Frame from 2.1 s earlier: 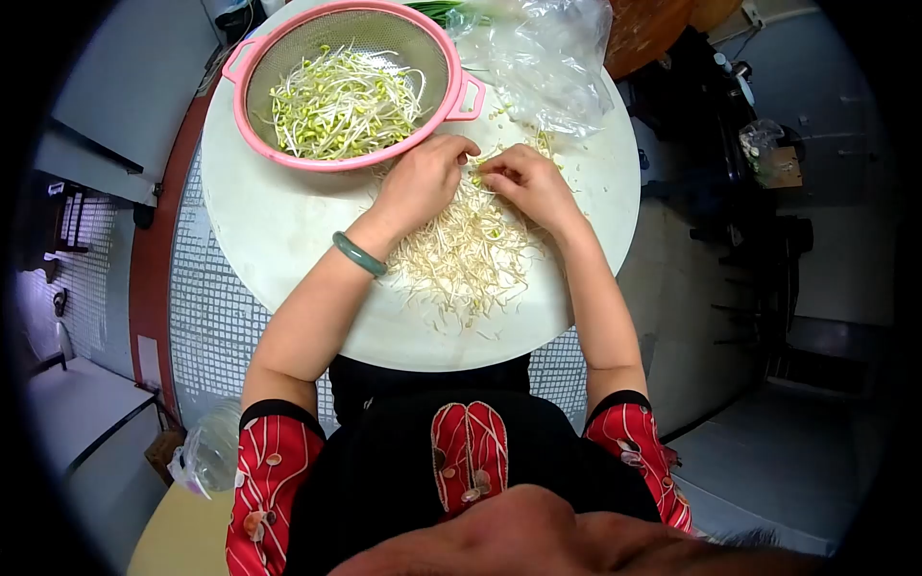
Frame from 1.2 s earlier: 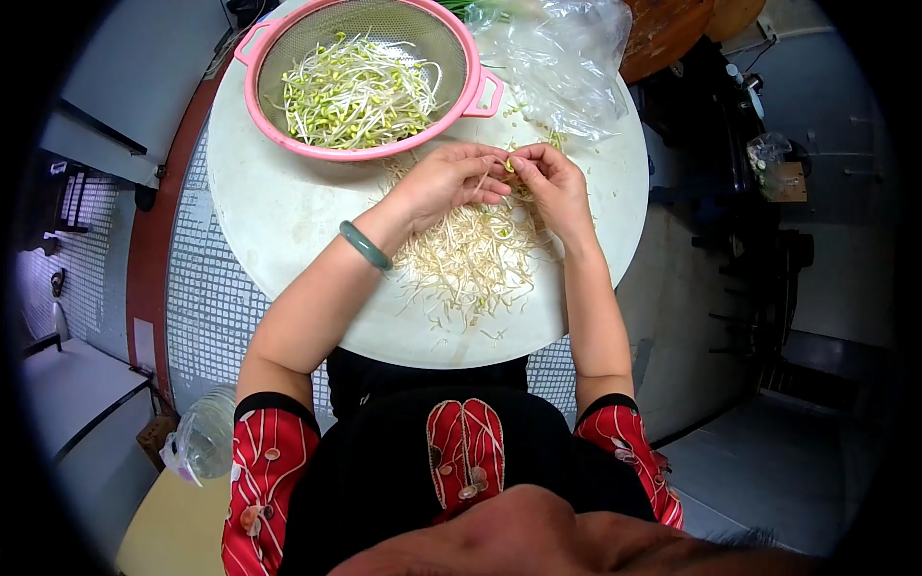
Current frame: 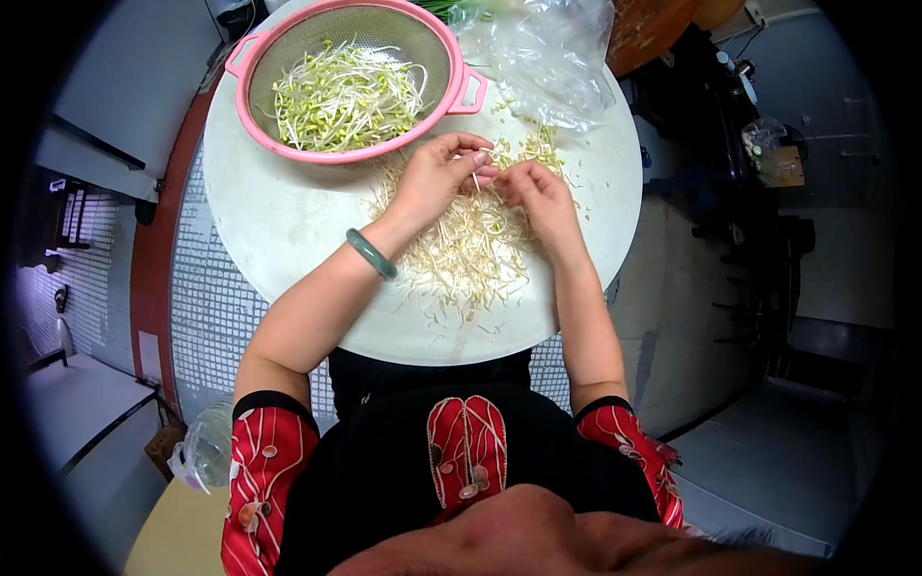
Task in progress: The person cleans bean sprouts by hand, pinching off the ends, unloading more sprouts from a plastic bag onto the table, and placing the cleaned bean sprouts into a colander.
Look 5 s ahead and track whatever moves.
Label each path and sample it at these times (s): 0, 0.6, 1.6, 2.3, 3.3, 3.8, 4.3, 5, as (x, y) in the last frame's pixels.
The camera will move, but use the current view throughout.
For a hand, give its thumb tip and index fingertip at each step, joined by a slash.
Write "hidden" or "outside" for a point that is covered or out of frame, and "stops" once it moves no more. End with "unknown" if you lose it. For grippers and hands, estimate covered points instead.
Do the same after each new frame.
small bunch of bean sprouts: (477, 167) (478, 157) (491, 184) (465, 171) (466, 194) (456, 185) (456, 194) (454, 164)
left hand: (480, 154)/(488, 150) (474, 146)/(482, 138) (499, 172)/(503, 168) (478, 145)/(479, 146) (497, 167)/(498, 170) (482, 151)/(485, 157) (479, 147)/(484, 156) (453, 136)/(473, 141)
right hand: (503, 176)/(500, 178) (480, 202)/(482, 197) (512, 179)/(511, 176) (507, 202)/(504, 200) (509, 185)/(511, 180) (506, 187)/(503, 183) (505, 190)/(502, 186) (545, 206)/(546, 200)

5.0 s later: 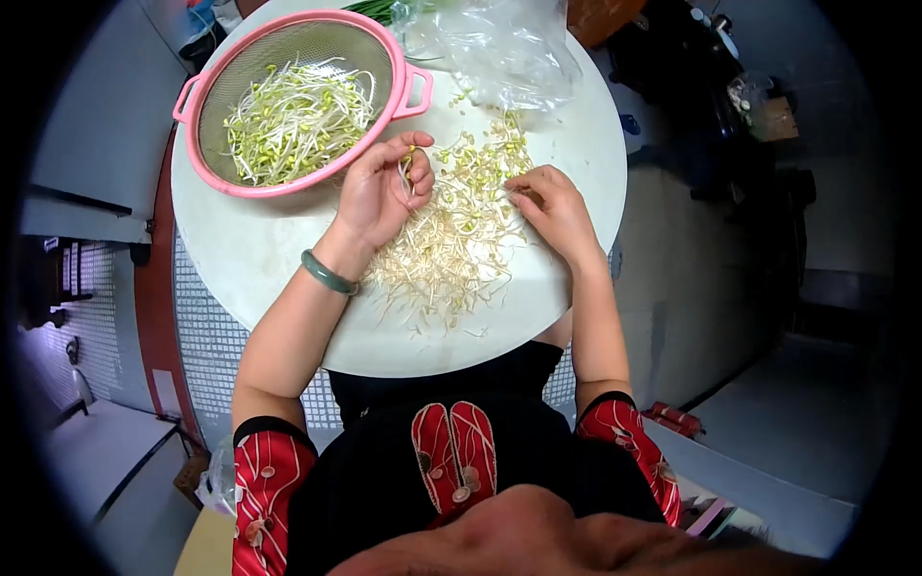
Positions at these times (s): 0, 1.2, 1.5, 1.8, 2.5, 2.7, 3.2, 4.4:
small bunch of bean sprouts: (406, 171) (415, 174) (410, 178) (414, 173) (431, 186) (431, 197) (410, 183) (436, 186)
bean sprout: hidden hidden (493, 151) (494, 154) (463, 188) (455, 199) hidden hidden
left hand: (401, 143)/(422, 144) (428, 146)/(434, 153) (411, 148)/(423, 148) (437, 156)/(443, 160) (459, 179)/(468, 185) (457, 180)/(464, 189) (416, 153)/(430, 154) (462, 180)/(468, 181)
right hand: (517, 197)/(517, 190) (466, 216)/(466, 216) (504, 157)/(507, 153) (505, 157)/(506, 151) (465, 159)/(463, 165) (470, 171)/(470, 168) (497, 203)/(497, 199) (471, 204)/(472, 203)

